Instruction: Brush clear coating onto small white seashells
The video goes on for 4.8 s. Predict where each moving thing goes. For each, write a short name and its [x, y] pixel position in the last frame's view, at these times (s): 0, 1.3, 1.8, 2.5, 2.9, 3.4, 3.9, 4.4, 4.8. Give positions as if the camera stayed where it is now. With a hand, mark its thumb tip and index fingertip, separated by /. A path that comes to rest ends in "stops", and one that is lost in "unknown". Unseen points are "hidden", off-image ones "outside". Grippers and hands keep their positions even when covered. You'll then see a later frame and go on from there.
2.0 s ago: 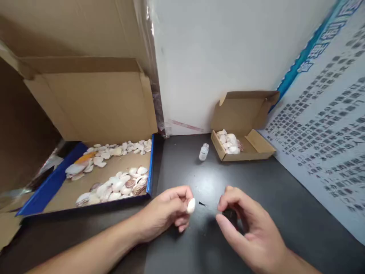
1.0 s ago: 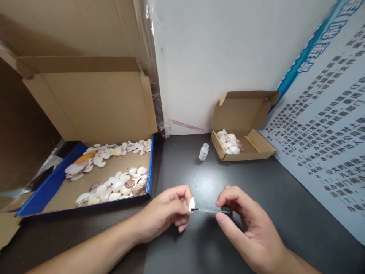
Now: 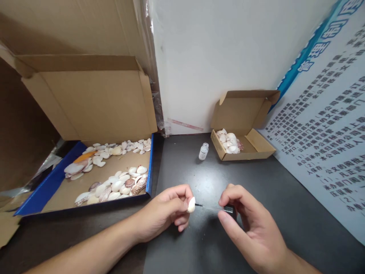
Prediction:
small white seashell: [191, 204] [190, 201] [190, 201] [190, 200] [190, 199] [192, 199] [192, 198] [193, 197] [195, 199]
left hand: [194, 206]/[188, 207] [194, 203]/[188, 205] [191, 205]/[186, 205] [193, 205]/[186, 205] [193, 204]/[186, 205] [194, 203]/[186, 204] [196, 200]/[186, 202] [196, 199]/[187, 202] [198, 201]/[188, 204]

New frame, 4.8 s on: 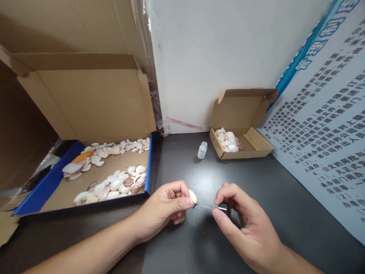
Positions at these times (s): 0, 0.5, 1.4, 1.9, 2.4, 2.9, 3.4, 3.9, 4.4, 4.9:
small white seashell: [193, 197] [193, 196] [190, 192] [189, 191] [189, 194] [188, 194] [187, 197] [187, 199] stops
left hand: [196, 200]/[186, 203] [197, 197]/[187, 203] [192, 191]/[186, 199] [189, 191]/[187, 196] [189, 194]/[186, 198] [188, 194]/[185, 199] [188, 198]/[184, 201] [187, 202]/[185, 203] stops

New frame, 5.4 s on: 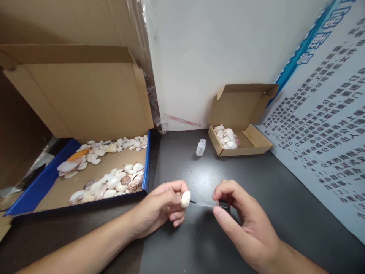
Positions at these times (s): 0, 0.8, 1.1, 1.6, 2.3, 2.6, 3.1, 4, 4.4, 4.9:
left hand: [185, 200]/[183, 203] [187, 201]/[184, 202] [187, 201]/[184, 202] [188, 200]/[184, 202] [189, 200]/[184, 202] [189, 200]/[184, 202] [187, 200]/[184, 201] [186, 193]/[183, 200] stops
right hand: [215, 207]/[214, 205] [216, 207]/[215, 209] [216, 207]/[215, 209] [215, 207]/[215, 208] [214, 208]/[215, 209] [216, 207]/[217, 210] [214, 209]/[215, 214] [214, 207]/[215, 212] stops

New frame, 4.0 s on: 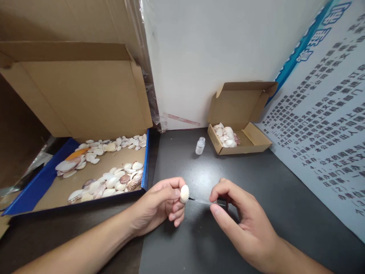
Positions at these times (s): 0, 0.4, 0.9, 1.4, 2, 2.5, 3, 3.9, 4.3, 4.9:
left hand: [185, 192]/[182, 198] [185, 192]/[182, 199] [183, 191]/[180, 196] [183, 190]/[179, 196] [184, 190]/[179, 194] [185, 192]/[178, 195] [185, 191]/[179, 196] [189, 196]/[182, 198] [193, 200]/[185, 201] [190, 197]/[183, 198]
right hand: [213, 205]/[214, 210] [212, 204]/[215, 209] [213, 203]/[214, 208] [215, 203]/[214, 206] [214, 205]/[212, 201] [213, 208]/[213, 203] [214, 209]/[212, 205] [212, 206]/[212, 205] [216, 204]/[214, 206] [215, 202]/[214, 202]

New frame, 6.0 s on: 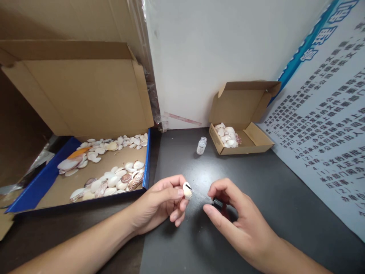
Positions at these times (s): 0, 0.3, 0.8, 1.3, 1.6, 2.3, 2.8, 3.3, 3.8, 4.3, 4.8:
clear-stemmed brush with black cap: [204, 198] [203, 200] [204, 194] [203, 200] [203, 201] [204, 203] stops
left hand: [187, 191]/[184, 195] [187, 190]/[184, 194] [188, 191]/[183, 195] [186, 191]/[183, 194] [187, 191]/[183, 194] [188, 194]/[184, 196] [183, 194]/[181, 198] [180, 193]/[180, 196] [180, 193]/[179, 196] [181, 199]/[181, 199] [183, 200]/[182, 200]
right hand: [208, 207]/[211, 205] [205, 213]/[213, 212] [206, 206]/[213, 206] [205, 210]/[211, 209] [204, 213]/[211, 210] [207, 211]/[215, 224] [208, 215]/[215, 218] [210, 214]/[216, 219] [210, 208]/[215, 212] [213, 211]/[218, 212] [212, 210]/[218, 211]

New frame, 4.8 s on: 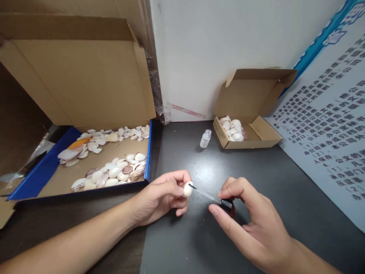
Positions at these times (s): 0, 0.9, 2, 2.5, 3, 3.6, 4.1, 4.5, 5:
small white seashell: [188, 189] [187, 188] [187, 188] [187, 187] [188, 193] [192, 204] [196, 215] [195, 206] [192, 198]
clear-stemmed brush with black cap: [211, 197] [211, 199] [209, 203] [210, 199] [206, 203] [207, 205] [207, 215] [210, 210] [213, 206]
left hand: [186, 194]/[185, 193] [186, 193]/[184, 192] [186, 194]/[183, 193] [185, 192]/[183, 191] [185, 197]/[184, 195] [187, 209]/[190, 207] [195, 224]/[194, 219] [194, 214]/[194, 210] [191, 204]/[191, 204]
right hand: [217, 205]/[224, 206] [217, 207]/[224, 206] [216, 210]/[222, 208] [215, 204]/[221, 203] [215, 201]/[210, 199] [212, 200]/[209, 204] [208, 198]/[214, 212] [211, 192]/[216, 204] [221, 196]/[221, 197]

